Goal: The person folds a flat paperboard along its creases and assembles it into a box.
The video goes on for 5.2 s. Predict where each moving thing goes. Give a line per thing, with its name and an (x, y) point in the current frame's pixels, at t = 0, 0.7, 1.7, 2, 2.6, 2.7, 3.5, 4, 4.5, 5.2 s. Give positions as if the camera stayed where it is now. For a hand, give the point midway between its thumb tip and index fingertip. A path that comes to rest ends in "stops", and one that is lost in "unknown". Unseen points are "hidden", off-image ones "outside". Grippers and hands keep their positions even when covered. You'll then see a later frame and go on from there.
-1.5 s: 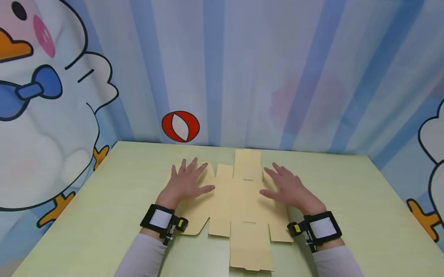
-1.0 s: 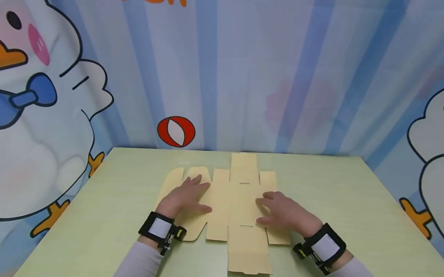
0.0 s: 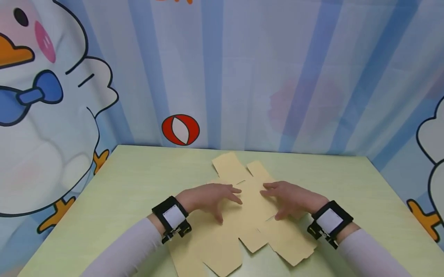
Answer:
tan paperboard box blank: (234, 212) (246, 205) (246, 195) (245, 192) (245, 191) (245, 190) (245, 190) (246, 188) stops
left hand: (231, 208) (236, 215) (242, 200) (243, 203) unknown
right hand: (265, 200) (270, 188) (257, 196) (257, 194) (266, 169) (268, 168) (268, 162) (274, 155) (277, 154) (277, 159)

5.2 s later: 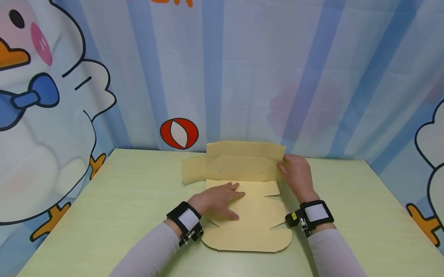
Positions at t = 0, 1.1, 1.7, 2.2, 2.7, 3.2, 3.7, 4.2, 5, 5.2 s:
right hand: (276, 162) (276, 163) (277, 164) (275, 162) (277, 162) (277, 162) (277, 162) (278, 158) (265, 169) (264, 169)

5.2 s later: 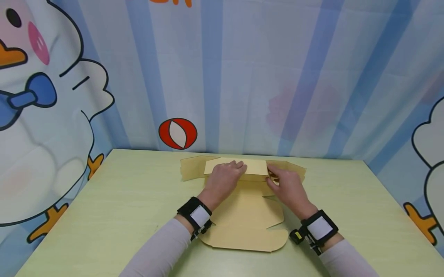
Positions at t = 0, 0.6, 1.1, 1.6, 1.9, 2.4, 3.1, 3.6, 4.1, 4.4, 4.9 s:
right hand: (263, 169) (260, 170) (259, 170) (258, 168) (260, 167) (259, 166) (267, 169) (271, 182) (269, 181) (265, 179) (259, 178)

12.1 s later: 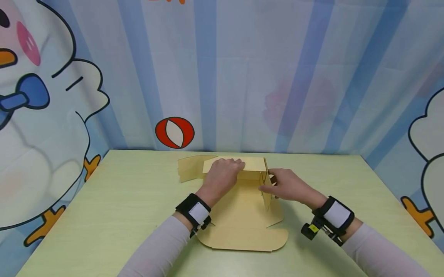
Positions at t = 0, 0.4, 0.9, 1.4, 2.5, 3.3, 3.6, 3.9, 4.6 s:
right hand: (257, 180) (261, 180) (256, 177) (256, 173) (259, 170) (258, 168) (259, 167) (259, 167) (258, 163)

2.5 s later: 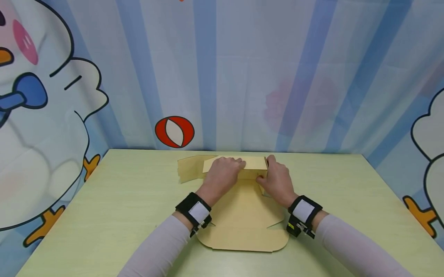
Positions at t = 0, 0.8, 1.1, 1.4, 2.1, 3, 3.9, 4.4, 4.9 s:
tan paperboard box blank: (242, 190) (242, 191) (243, 190) (242, 190) (243, 191) (243, 191) (248, 190) (252, 191) (252, 191)
right hand: (259, 169) (259, 168) (259, 167) (259, 167) (259, 163) (249, 164) (256, 164) (246, 163) (246, 163)

